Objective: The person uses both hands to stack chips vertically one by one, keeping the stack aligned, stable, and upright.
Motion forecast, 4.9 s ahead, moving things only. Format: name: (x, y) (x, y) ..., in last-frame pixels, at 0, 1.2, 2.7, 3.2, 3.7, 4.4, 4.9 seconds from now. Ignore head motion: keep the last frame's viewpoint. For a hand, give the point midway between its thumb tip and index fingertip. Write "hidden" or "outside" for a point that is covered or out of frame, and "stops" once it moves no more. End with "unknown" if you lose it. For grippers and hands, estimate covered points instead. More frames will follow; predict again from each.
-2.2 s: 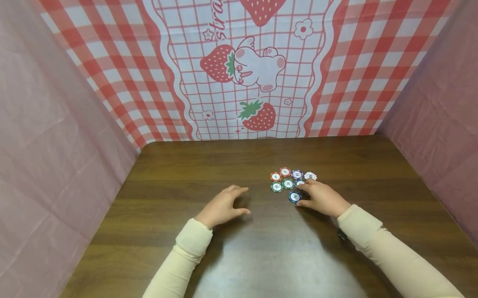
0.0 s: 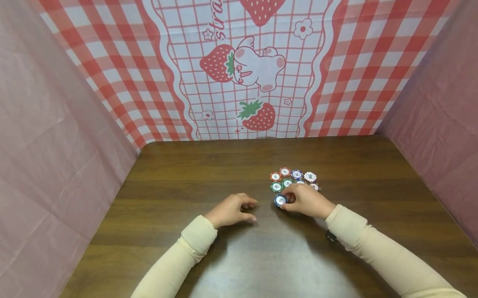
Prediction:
blue poker chip: (280, 200) (260, 212) (258, 216) stops
right hand: (285, 202) (266, 214) (272, 202) (297, 193) (317, 190) (320, 194) (319, 198)

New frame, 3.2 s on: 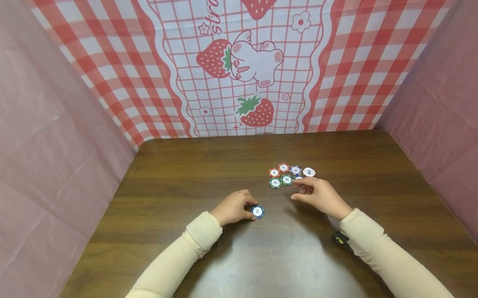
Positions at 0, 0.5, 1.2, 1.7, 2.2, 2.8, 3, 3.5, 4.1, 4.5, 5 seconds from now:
dark brown poker chip: (313, 194) (313, 194) (313, 194) (312, 194) (312, 194) (311, 194) (308, 191) (301, 186) (286, 188) (272, 195) (264, 201)
right hand: (295, 189) (316, 186) (319, 190) (318, 194) (317, 195) (315, 195) (313, 192) (306, 186) (291, 189) (277, 195) (268, 201)

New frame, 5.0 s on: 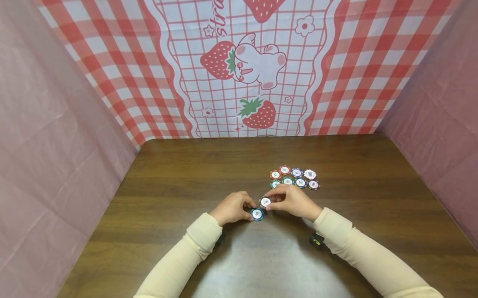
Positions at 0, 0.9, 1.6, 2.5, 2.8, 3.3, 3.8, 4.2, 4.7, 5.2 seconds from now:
dark brown poker chip: (265, 202) (259, 211) stops
right hand: (270, 202) (263, 212) (263, 214) (262, 213) (264, 205) (279, 191) (306, 185) (318, 184) stops

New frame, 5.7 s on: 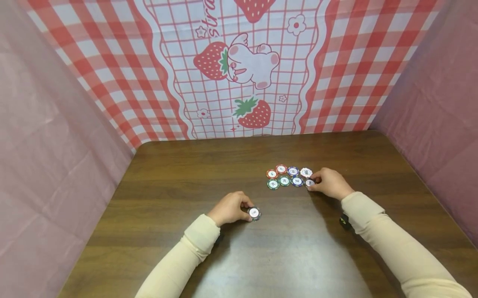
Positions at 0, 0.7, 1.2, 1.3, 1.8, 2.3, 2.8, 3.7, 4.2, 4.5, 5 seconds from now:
dark brown poker chip: (310, 183) (309, 182) (304, 179) (303, 179) (292, 181) (278, 186) (265, 195) (257, 205) (256, 209) stops
right hand: (313, 184) (312, 184) (308, 180) (307, 179) (296, 182) (282, 186) (269, 196) (261, 206) (260, 209) stops

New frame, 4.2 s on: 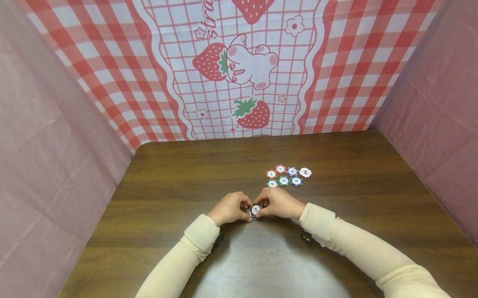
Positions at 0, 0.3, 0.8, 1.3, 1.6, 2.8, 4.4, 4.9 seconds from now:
right hand: (259, 209) (260, 211) (259, 212) (259, 213) (259, 211) (302, 170) (309, 172) (308, 176)

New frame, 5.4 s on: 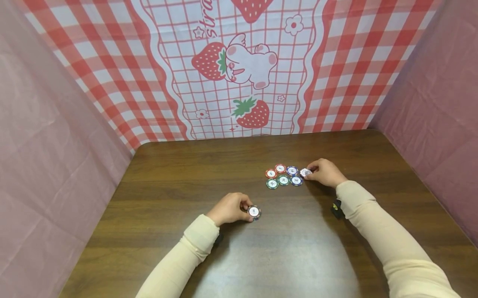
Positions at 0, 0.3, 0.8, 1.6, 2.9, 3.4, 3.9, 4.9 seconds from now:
white poker chip: (305, 172) (306, 170) (302, 167) (283, 178) (258, 205) (257, 207) (256, 209) (254, 211)
right hand: (309, 175) (310, 171) (306, 168) (288, 179) (263, 205) (263, 208) (261, 210) (261, 201)

